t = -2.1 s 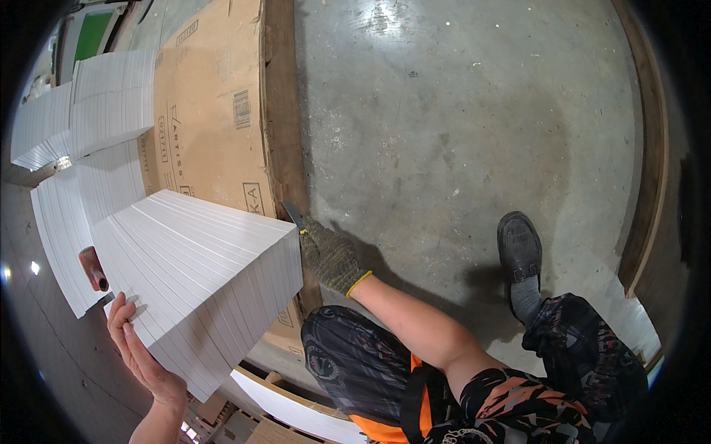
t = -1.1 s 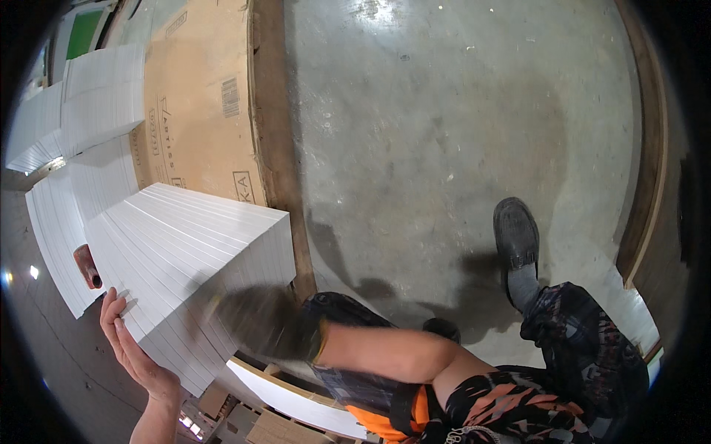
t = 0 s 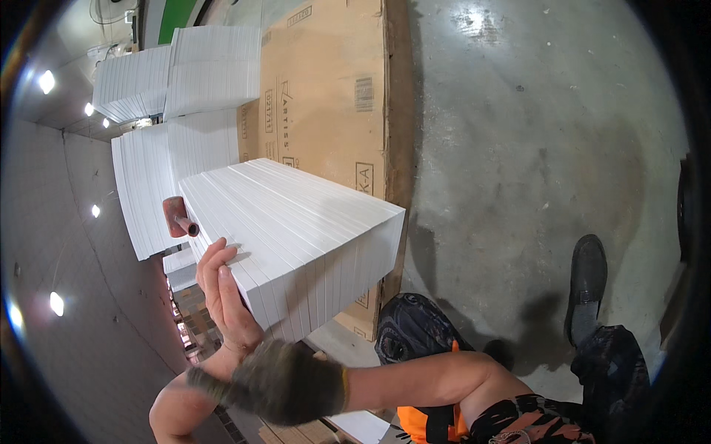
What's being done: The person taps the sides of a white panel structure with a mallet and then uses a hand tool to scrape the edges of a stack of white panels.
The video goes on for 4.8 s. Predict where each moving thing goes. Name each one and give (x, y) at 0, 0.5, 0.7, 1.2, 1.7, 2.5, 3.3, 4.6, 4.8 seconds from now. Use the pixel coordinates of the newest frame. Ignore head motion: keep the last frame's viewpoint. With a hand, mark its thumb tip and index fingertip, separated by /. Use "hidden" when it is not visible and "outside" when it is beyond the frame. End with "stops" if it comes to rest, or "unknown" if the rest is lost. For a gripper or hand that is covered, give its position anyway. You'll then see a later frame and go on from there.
yellow utility knife: (200, 380) (347, 244) (189, 373) (382, 223) (245, 336) (220, 358) (404, 205) stops
left hand: (218, 275)/(230, 254) (210, 279)/(225, 258) (210, 270)/(226, 249) (204, 275)/(221, 253) (205, 273)/(220, 252) (205, 276)/(221, 255) stops
right hand: (271, 360)/(261, 350) (340, 285)/(332, 272) (261, 350)/(255, 335) (355, 258)/(357, 239) (296, 331)/(288, 309) (307, 310)/(304, 294) (411, 218)/(409, 206) (404, 209)/(404, 214) (402, 204)/(399, 212)

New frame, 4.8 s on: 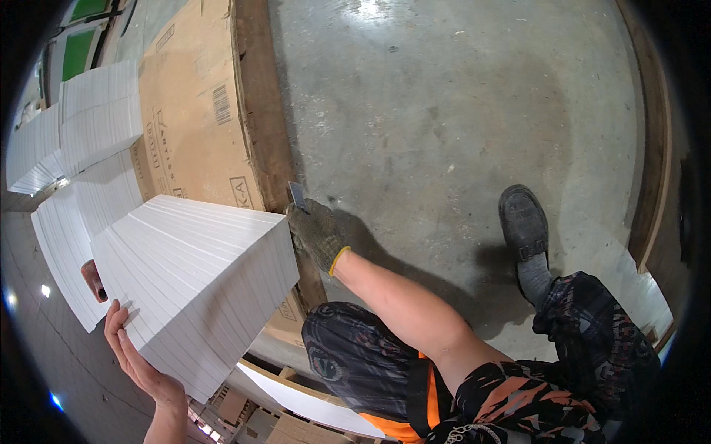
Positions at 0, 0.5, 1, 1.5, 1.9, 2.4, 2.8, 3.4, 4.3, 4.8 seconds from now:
yellow utility knife: (300, 201) (289, 212) (185, 382) (169, 386) (151, 420) (245, 235) (236, 244) (185, 414) (292, 213) (295, 210)
right hand: (295, 206)/(296, 214) (294, 228)/(292, 206) (229, 342)/(217, 324) (216, 387)/(209, 379) (205, 392)/(186, 378) (225, 319)/(218, 312) (226, 348)/(213, 331) (201, 400)/(187, 387) (303, 229)/(302, 212) (307, 229)/(304, 214)

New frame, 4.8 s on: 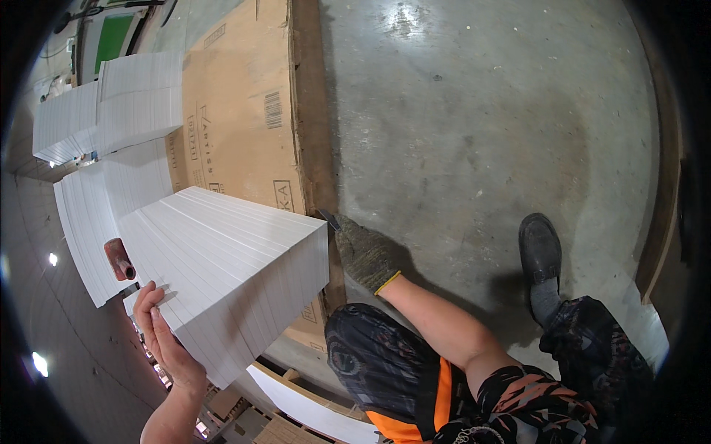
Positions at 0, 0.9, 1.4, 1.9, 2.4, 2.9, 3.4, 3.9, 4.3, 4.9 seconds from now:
yellow utility knife: (330, 219) (169, 382) (276, 247) (161, 394) (158, 333) (167, 341) stops
left hand: (150, 312)/(160, 292) (153, 317)/(161, 297) (154, 314)/(164, 294) (149, 312)/(154, 288) (140, 339)/(170, 324) (141, 332)/(141, 294) (143, 327)/(158, 307) (144, 324)/(152, 296) (147, 328)/(161, 318) (142, 322)/(149, 299)
right hand: (340, 237)/(338, 224) (222, 377)/(209, 365) (251, 334)/(241, 317) (201, 399)/(186, 384) (201, 369)/(173, 333) (213, 349)/(195, 283) (268, 297)/(259, 258) (199, 345)/(174, 309) (189, 317)/(172, 275) (333, 252)/(339, 245)

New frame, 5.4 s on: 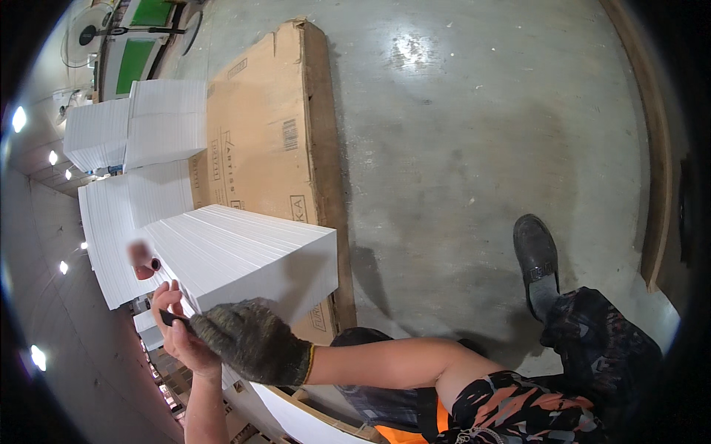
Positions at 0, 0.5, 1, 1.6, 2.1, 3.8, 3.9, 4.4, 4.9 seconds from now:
yellow utility knife: (178, 321) (205, 293) (265, 271) (340, 233) (342, 235) (330, 230) (337, 226) (334, 244) (342, 232)
left hand: (171, 321)/(184, 301) (183, 295)/(184, 287) (180, 299)/(182, 294) (176, 296)/(178, 287) (170, 301)/(174, 292) (172, 301)/(175, 289) (172, 300)/(175, 289) stops
right hand: (219, 351)/(199, 322) (225, 318)/(218, 286) (277, 295)/(265, 277) (338, 251)/(339, 242) (345, 249)/(347, 233) (333, 249)/(336, 225) (333, 247)/(336, 223) (336, 257)/(342, 229) (341, 247)/(348, 224)

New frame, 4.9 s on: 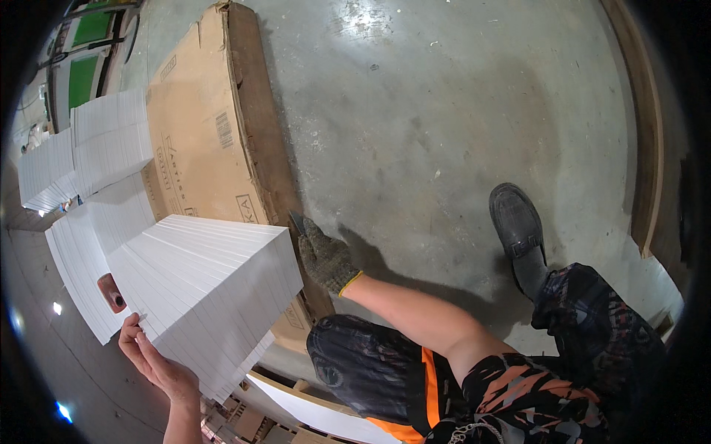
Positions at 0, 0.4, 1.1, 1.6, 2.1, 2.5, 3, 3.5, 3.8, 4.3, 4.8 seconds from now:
yellow utility knife: (299, 225) (286, 235) (323, 212) (288, 231) (239, 266) (289, 231) (290, 230) (205, 308) (278, 233) (200, 311) (148, 386)
left hand: (137, 338)/(136, 322) (136, 339)/(135, 321) (139, 341)/(135, 324) (140, 350)/(128, 319) (134, 348)/(131, 325) (139, 349)/(129, 327) (137, 352)/(131, 331) (132, 349)/(129, 327) (135, 346)/(132, 327) (138, 346)/(140, 336) (142, 338)/(139, 330)
right hand: (301, 242)/(304, 215) (290, 253)/(291, 224) (311, 231)/(319, 206) (289, 255)/(290, 225) (252, 297)/(240, 262) (292, 250)/(297, 224) (292, 251)/(296, 225) (233, 316)/(212, 290) (271, 262)/(270, 238) (215, 359)/(204, 339) (204, 373)/(185, 347)

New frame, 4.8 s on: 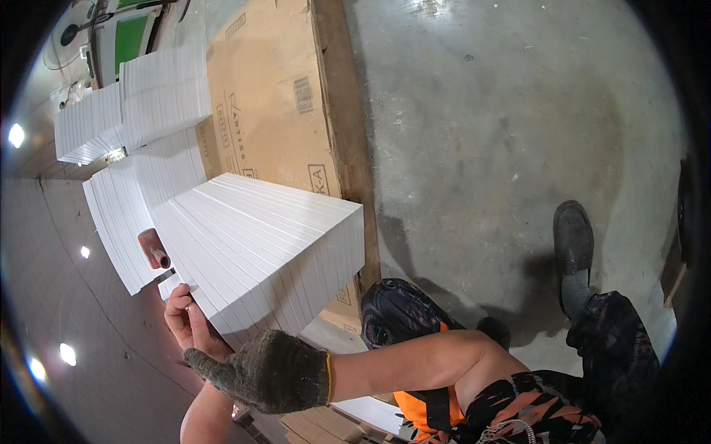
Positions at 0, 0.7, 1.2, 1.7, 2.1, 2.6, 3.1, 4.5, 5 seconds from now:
yellow utility knife: (189, 362) (182, 388) (195, 354) (361, 203) (353, 205) (337, 219) (352, 205) (384, 194) (352, 210)
right hand: (252, 350)/(235, 322) (236, 375)/(222, 363) (255, 314)/(240, 281) (363, 221)/(370, 196) (357, 224)/(362, 202) (337, 246)/(330, 217) (360, 220)/(354, 199) (373, 211)/(369, 198) (368, 224)/(368, 211)

